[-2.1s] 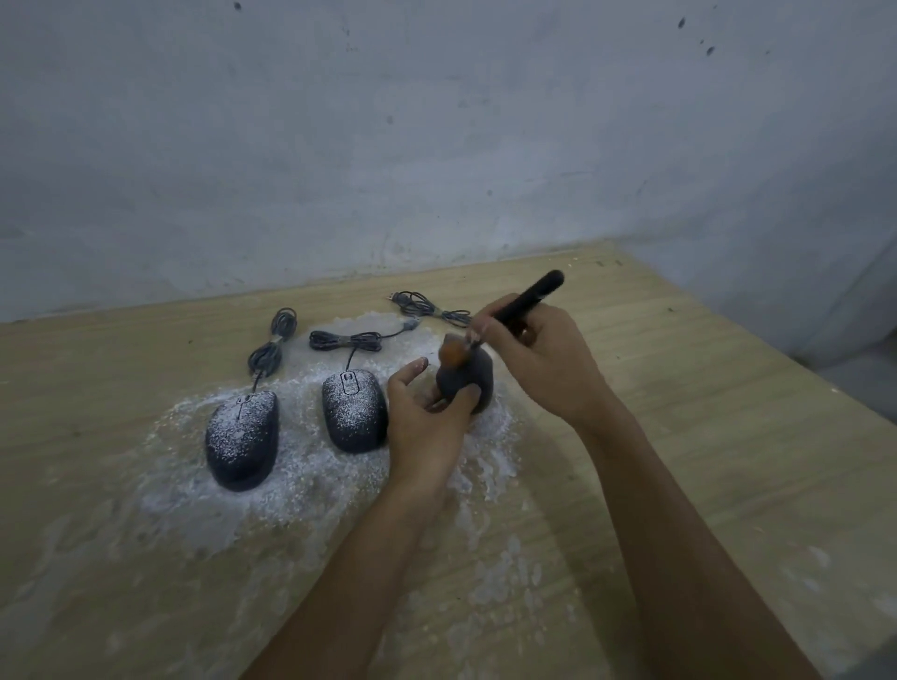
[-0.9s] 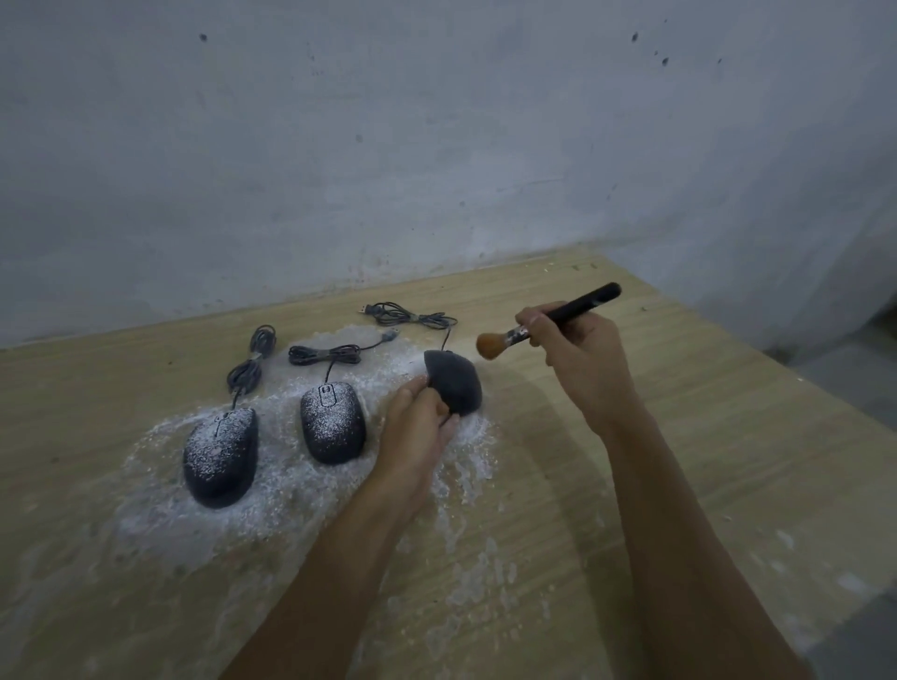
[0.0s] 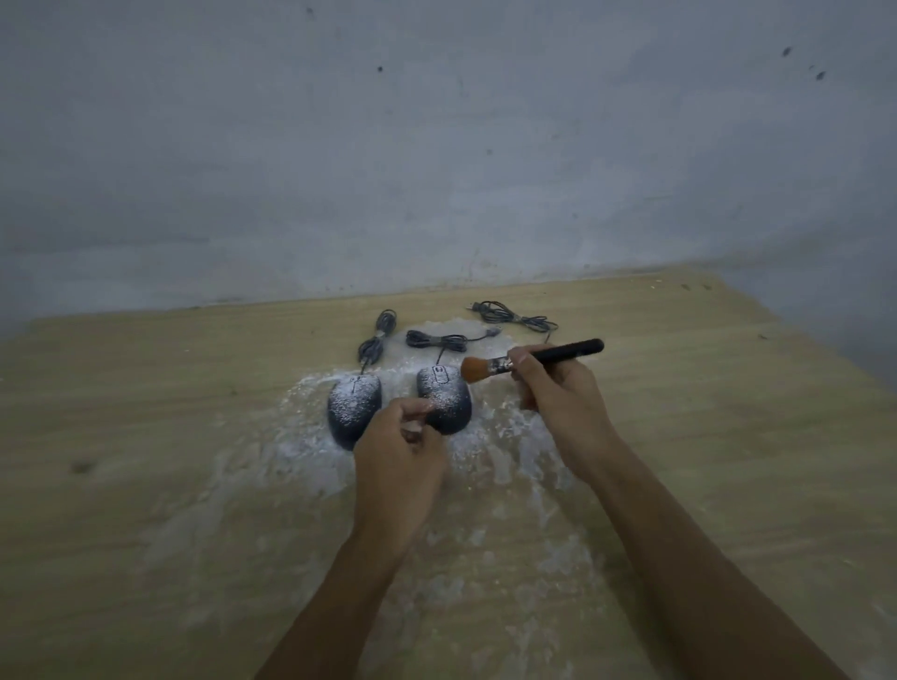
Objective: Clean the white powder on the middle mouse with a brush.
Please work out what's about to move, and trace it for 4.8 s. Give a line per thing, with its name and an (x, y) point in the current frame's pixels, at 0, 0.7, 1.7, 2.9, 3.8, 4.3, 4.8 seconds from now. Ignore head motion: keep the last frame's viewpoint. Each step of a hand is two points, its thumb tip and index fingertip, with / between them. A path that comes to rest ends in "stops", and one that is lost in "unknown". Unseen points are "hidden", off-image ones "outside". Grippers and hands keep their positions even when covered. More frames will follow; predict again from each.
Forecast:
black-handled makeup brush: (534, 358) (509, 365) (492, 306) (495, 302) (489, 302) (505, 305) (513, 300)
black wired computer mouse: (444, 398) (450, 388) (448, 380) (444, 377) stops
left hand: (427, 423)/(433, 400) (452, 396)/(434, 375) (446, 410)/(440, 382) (442, 407)/(435, 378) (443, 403)/(424, 364) stops
right hand: (516, 349)/(508, 363) (491, 349)/(479, 376) (476, 298)/(475, 312) (475, 295)/(474, 309) (474, 298)/(473, 311) (484, 302)/(486, 317) (492, 298)/(493, 316)

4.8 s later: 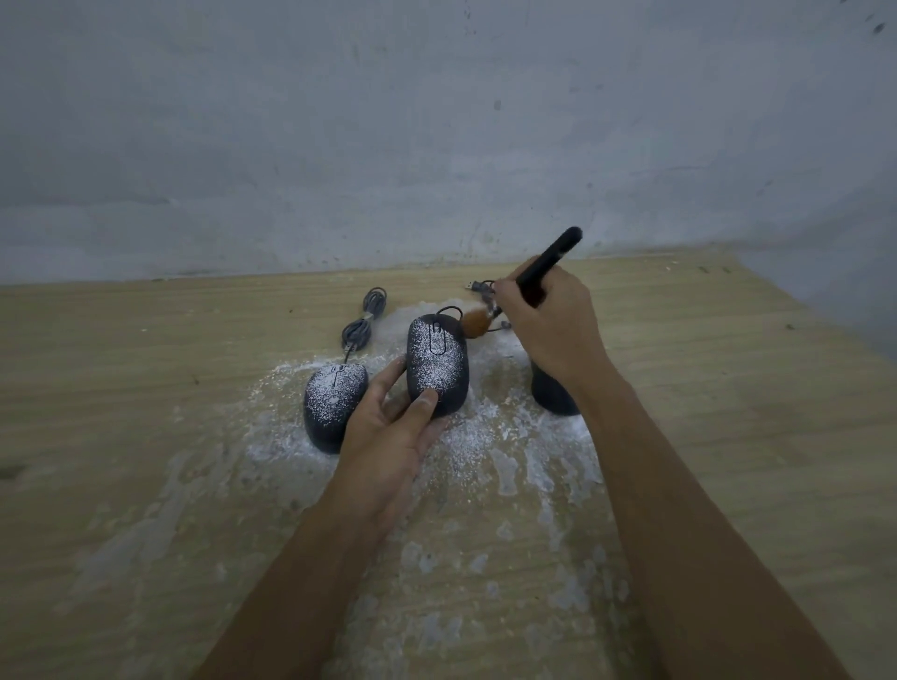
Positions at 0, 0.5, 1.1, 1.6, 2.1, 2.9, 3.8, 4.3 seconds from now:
black-handled makeup brush: (523, 280) (516, 278) (499, 282) (508, 277) (508, 283) (483, 277) (475, 290) (494, 279)
right hand: (498, 278)/(500, 300) (492, 277)/(491, 295) (475, 282)/(479, 299) (485, 281)/(487, 300) (484, 281)/(489, 302) (460, 271)/(461, 283) (454, 288)/(453, 293) (470, 272)/(470, 287)

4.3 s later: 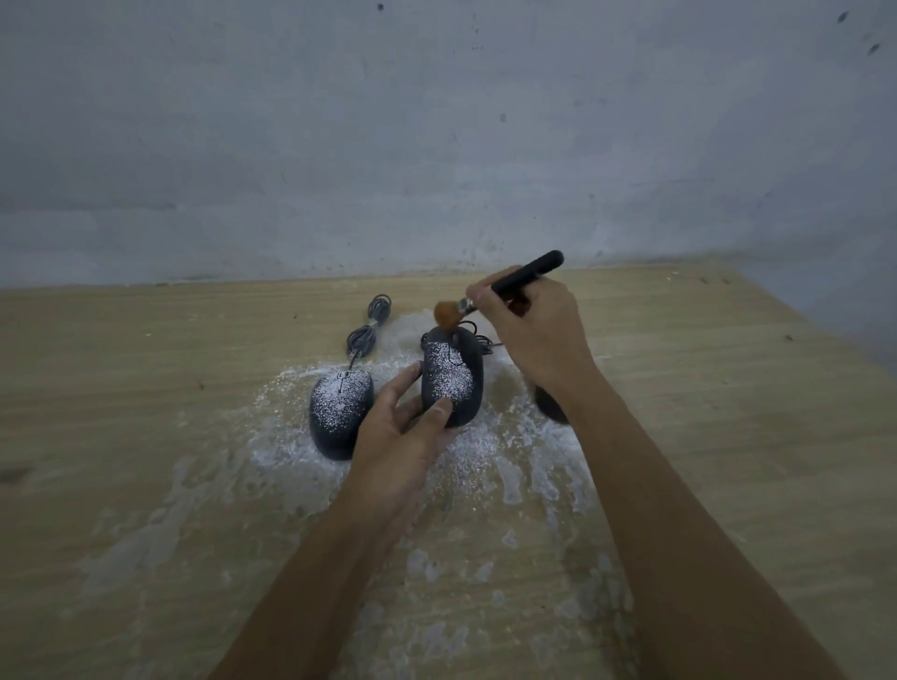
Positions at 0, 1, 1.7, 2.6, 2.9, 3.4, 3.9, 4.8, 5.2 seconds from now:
black-handled makeup brush: (500, 287) (514, 308) (518, 315) (520, 296) (524, 299) (558, 321) (541, 335) (531, 340) (536, 331)
right hand: (477, 281)/(476, 295) (485, 306)/(488, 317) (495, 306)/(493, 319) (497, 288)/(493, 299) (502, 291)/(498, 301) (533, 314)/(527, 325) (518, 325)/(516, 348) (511, 334)/(502, 341) (510, 326)/(506, 335)

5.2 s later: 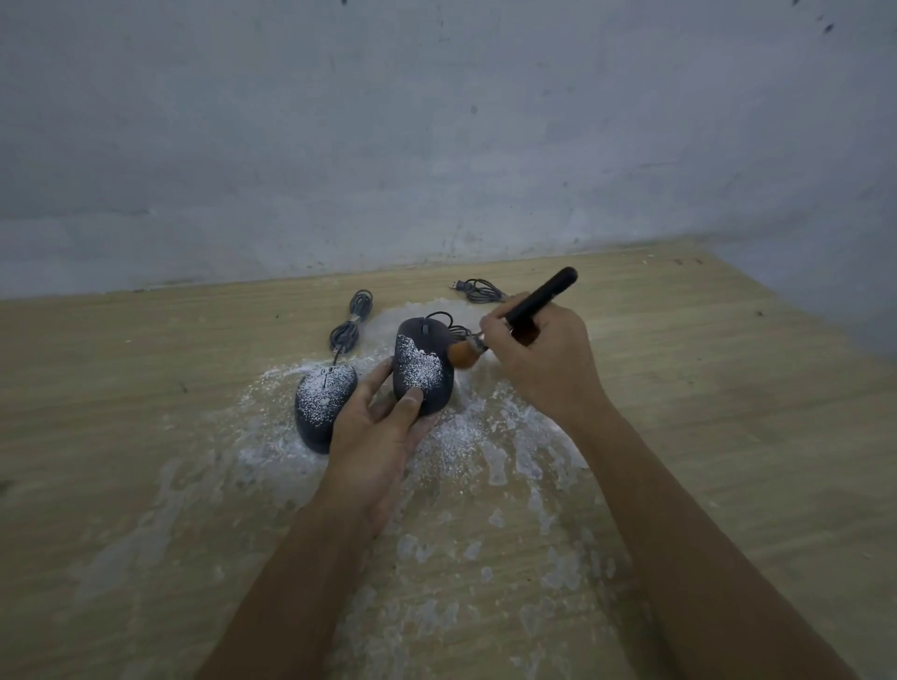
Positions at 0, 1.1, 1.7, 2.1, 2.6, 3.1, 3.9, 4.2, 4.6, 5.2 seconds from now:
black-handled makeup brush: (513, 317) (507, 321) (515, 309) (518, 298) (499, 319) (491, 327) (509, 313) (488, 345) (500, 314) (459, 295)
right hand: (487, 313)/(485, 322) (481, 323)/(475, 331) (493, 298)/(489, 303) (496, 287)/(490, 295) (472, 313)/(468, 324) (461, 324)/(460, 336) (482, 310)/(478, 320) (461, 354)/(461, 365) (471, 311)/(467, 321) (435, 294)/(433, 300)

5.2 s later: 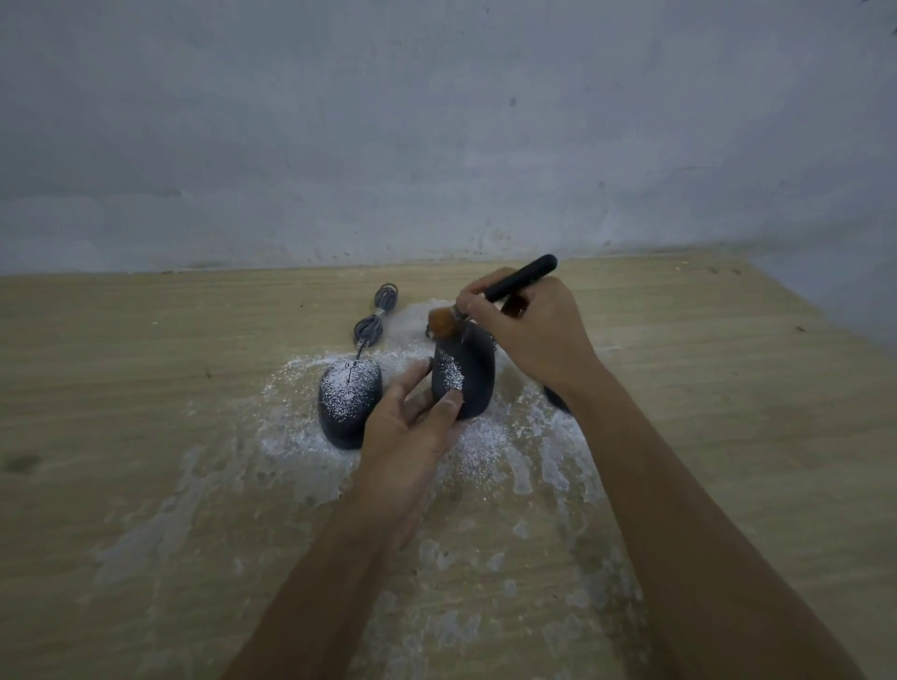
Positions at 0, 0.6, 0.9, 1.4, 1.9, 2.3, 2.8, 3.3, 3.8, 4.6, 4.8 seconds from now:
black-handled makeup brush: (492, 294) (517, 285) (508, 286) (509, 292) (508, 284) (487, 301) (499, 285) (484, 314) (492, 281) (499, 311) (499, 334)
left hand: (454, 396)/(432, 360) (456, 399)/(434, 360) (461, 400)/(438, 360) (451, 396)/(429, 358) (452, 397)/(428, 361) (453, 396)/(429, 360) (450, 392)/(424, 363) (451, 395)/(427, 360) (453, 392)/(426, 358) (449, 387)/(423, 355) (425, 379)/(424, 357)
right hand: (467, 293)/(464, 299) (492, 280)/(488, 286) (483, 283)/(480, 282) (484, 291)/(482, 302) (483, 283)/(478, 292) (461, 304)/(459, 312) (472, 286)/(471, 296) (457, 322)/(459, 332) (463, 282)/(460, 287) (472, 314)/(467, 324) (468, 335)/(466, 346)

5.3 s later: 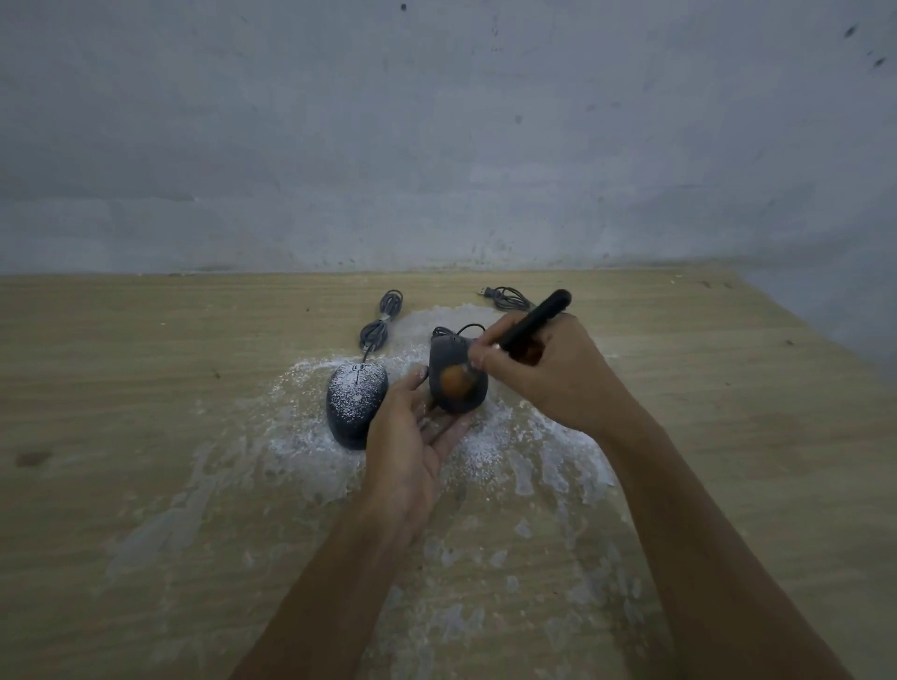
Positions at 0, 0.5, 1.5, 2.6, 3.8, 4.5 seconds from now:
black-handled makeup brush: (507, 341) (494, 343) (532, 279) (525, 344) (608, 320) (590, 329)
black wired computer mouse: (458, 373) (459, 375) (461, 367) (463, 379) (470, 386) (467, 389)
left hand: (421, 379)/(439, 368) (429, 385)/(433, 363) (476, 399)/(435, 359) (461, 394)/(425, 364) (452, 404)/(443, 375) (446, 406)/(419, 368)
right hand: (478, 347)/(476, 357) (468, 344)/(469, 352) (505, 279)/(503, 288) (497, 348)/(492, 359) (574, 309)/(572, 317) (561, 317)/(560, 327)

